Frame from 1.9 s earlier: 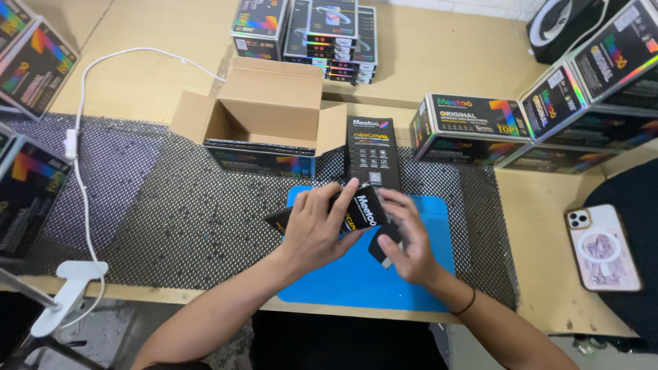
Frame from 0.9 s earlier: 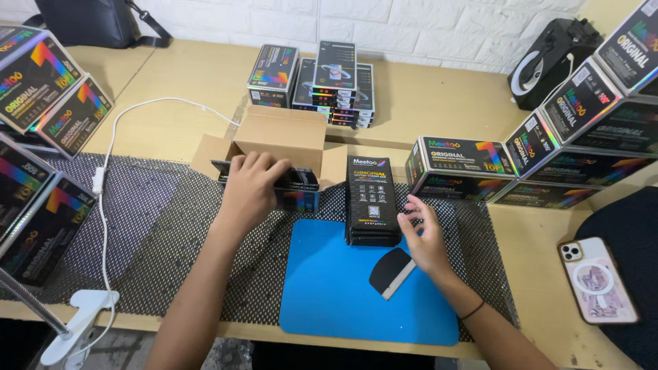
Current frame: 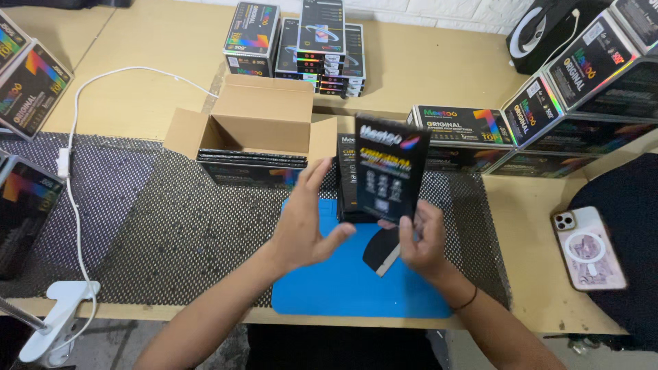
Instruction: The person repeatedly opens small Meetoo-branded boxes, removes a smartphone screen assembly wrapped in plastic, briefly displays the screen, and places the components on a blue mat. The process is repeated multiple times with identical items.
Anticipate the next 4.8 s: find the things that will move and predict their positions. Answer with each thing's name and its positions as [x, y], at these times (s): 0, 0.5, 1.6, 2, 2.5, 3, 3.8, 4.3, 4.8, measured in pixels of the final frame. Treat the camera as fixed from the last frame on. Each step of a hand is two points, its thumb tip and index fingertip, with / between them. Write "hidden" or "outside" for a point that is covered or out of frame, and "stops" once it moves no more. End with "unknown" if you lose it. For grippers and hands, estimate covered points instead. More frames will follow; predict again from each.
black Meetoo padded pouch: [388, 172] [365, 209] [299, 220] [291, 220] stops
smartphone screen assembly with flex cable and protective film: hidden hidden [429, 191] [405, 225] [389, 236] [369, 188] [385, 175] stops
left hand: [355, 226]/[332, 164] [371, 250]/[353, 175] [298, 259]/[312, 199] [306, 253]/[314, 206] [369, 251]/[380, 230] [364, 235]/[361, 202] [369, 239]/[378, 239] [369, 231]/[383, 246] [372, 238]/[375, 237]
right hand: [399, 218]/[408, 199] [401, 250]/[407, 211] [482, 174]/[464, 177] [441, 184]/[435, 203] [411, 203]/[404, 218] [384, 233]/[374, 227] [397, 219]/[386, 215] [399, 220]/[387, 216] [393, 223]/[384, 214]

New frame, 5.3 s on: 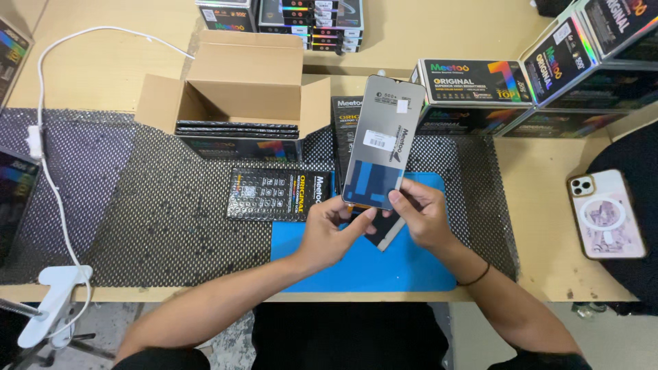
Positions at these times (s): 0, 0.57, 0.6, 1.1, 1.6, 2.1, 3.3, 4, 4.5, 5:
smartphone screen assembly with flex cable and protective film: [382, 143] [415, 124] [419, 122] [440, 111] [438, 115] [428, 120] [376, 156] [359, 220] [350, 228] [349, 177]
left hand: [375, 213]/[376, 206] [381, 230]/[386, 193] [382, 233]/[386, 191] [391, 260]/[397, 243] [371, 227]/[364, 202] [388, 254]/[394, 247] [378, 231]/[394, 237] [368, 254]/[369, 254] [343, 258]/[343, 237] [291, 173]/[298, 174]
right hand: [393, 193]/[383, 187] [423, 175]/[413, 170] [427, 172]/[417, 168] [449, 155]/[441, 143] [445, 156]/[432, 149] [436, 161]/[426, 150] [393, 201]/[384, 198] [390, 254]/[384, 258] [366, 235]/[383, 207] [385, 199]/[385, 193]

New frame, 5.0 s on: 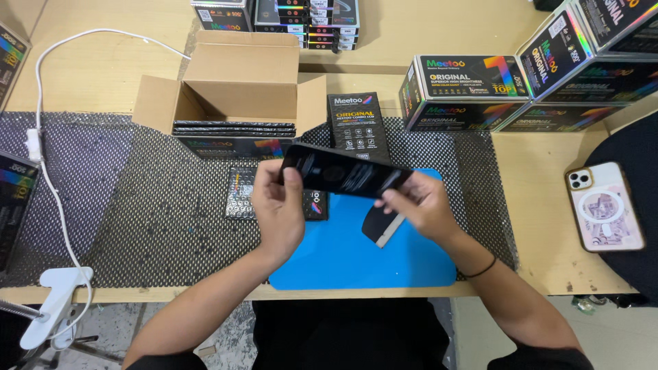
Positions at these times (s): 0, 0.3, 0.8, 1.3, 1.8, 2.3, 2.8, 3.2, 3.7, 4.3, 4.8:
smartphone screen assembly with flex cable and protective film: [347, 173] [370, 158] [378, 185] [318, 128] [335, 131] [351, 139] [349, 138] [350, 138] [342, 134] [338, 128] [329, 119]
left hand: [288, 169]/[295, 170] [338, 184]/[333, 171] [366, 224]/[367, 206] [339, 181]/[320, 155] [343, 195]/[311, 141] [348, 203]/[325, 152] [346, 199]/[326, 150] [345, 199]/[325, 152] [346, 196]/[322, 149] [343, 191]/[320, 142] [335, 196]/[313, 146]
right hand: [383, 195]/[383, 188] [433, 153]/[431, 148] [394, 174]/[400, 180] [420, 209]/[427, 207] [466, 189]/[461, 188] [467, 187]/[462, 185] [465, 187]/[460, 186] [463, 188]/[458, 187] [459, 188]/[455, 187] [394, 231]/[400, 226] [332, 291]/[327, 290]

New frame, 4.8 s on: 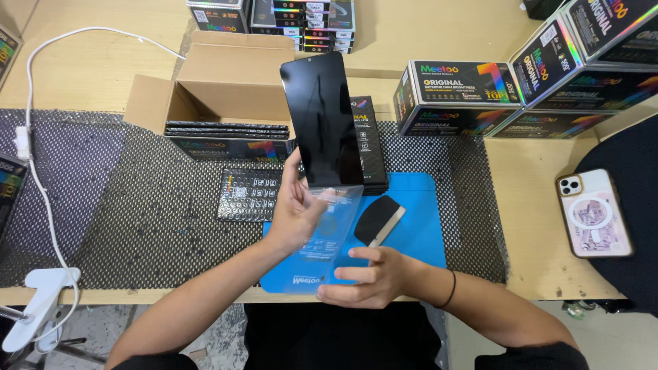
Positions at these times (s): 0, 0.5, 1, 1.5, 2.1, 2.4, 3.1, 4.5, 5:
smartphone screen assembly with flex cable and protective film: [323, 121] [321, 120] [321, 131] [330, 129] [329, 129] [348, 137] [361, 151] [363, 151] [394, 182]
left hand: [328, 198]/[307, 149] [332, 205]/[305, 147] [332, 190]/[298, 140] [327, 188]/[309, 144] [328, 190]/[311, 146] [335, 201]/[321, 155] [341, 206]/[337, 164] [338, 206]/[340, 166] [353, 225]/[368, 187]
right hand: [324, 294]/[319, 293] [333, 277]/[334, 280] [445, 181]/[442, 183] [352, 240]/[356, 241] [295, 279]/[295, 277] [388, 144]/[394, 148] [442, 68]/[440, 74] [362, 201]/[356, 193] [475, 147]/[443, 114]

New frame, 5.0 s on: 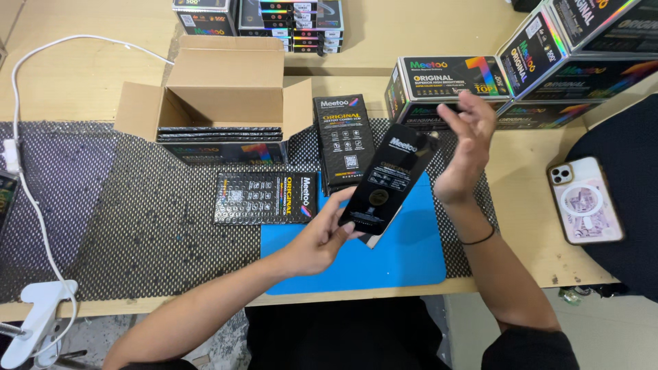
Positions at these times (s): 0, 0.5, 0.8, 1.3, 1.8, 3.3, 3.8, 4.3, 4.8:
black Meetoo padded pouch: [265, 197] [265, 197] [265, 197] [283, 229] [311, 260] [318, 260] stops
smartphone screen assembly with flex cable and protective film: [389, 180] [347, 153] [373, 166] [367, 166] [324, 232] [312, 247] stops
black squeegee with white edge: [370, 238] [370, 238] [370, 238] [370, 238] [370, 238] [345, 247] [324, 273] stops
left hand: [350, 225]/[363, 186] [334, 204]/[330, 167] [348, 207]/[358, 180] [296, 208]/[286, 178] [296, 214]/[285, 204] [300, 211]/[289, 209] [309, 202]/[293, 203] [316, 199]/[302, 200] [317, 199]/[305, 197]
right hand: [467, 142]/[434, 110] [365, 177]/[356, 152] [379, 163]/[375, 130] [377, 167]/[401, 113] [332, 237]/[332, 177] [367, 258]/[363, 260] [341, 306]/[330, 297] stops

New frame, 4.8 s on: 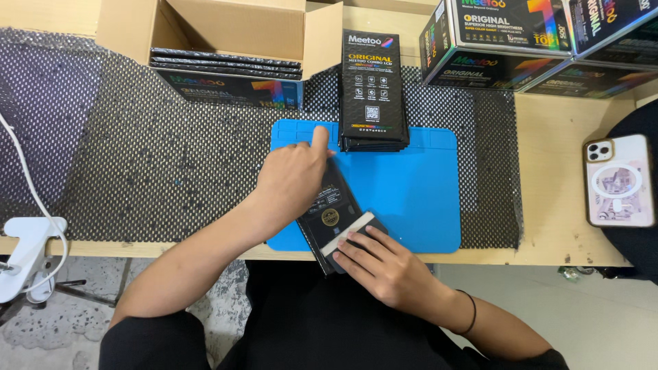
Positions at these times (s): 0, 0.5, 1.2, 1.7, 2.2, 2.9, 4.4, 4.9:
smartphone screen assembly with flex cable and protective film: [326, 203] [325, 204] [323, 207] [324, 203] [323, 195] [343, 195] [402, 84] [399, 86]
black squeegee with white edge: [352, 238] [339, 231] [294, 162] [372, 195] [395, 195] [447, 193] stops
left hand: [332, 152]/[318, 148] [322, 144]/[307, 140] [288, 122]/[284, 122] [325, 178]/[294, 154] [315, 189]/[300, 150] [354, 168]/[349, 95] [365, 164]/[383, 173] [369, 169]/[386, 166]
right hand: [349, 266]/[337, 256] [342, 257]/[326, 248] [297, 182]/[282, 183] [371, 192]/[376, 196] [365, 195]/[361, 182] [351, 209]/[341, 200] [410, 135]/[410, 100] [405, 140]/[408, 106]

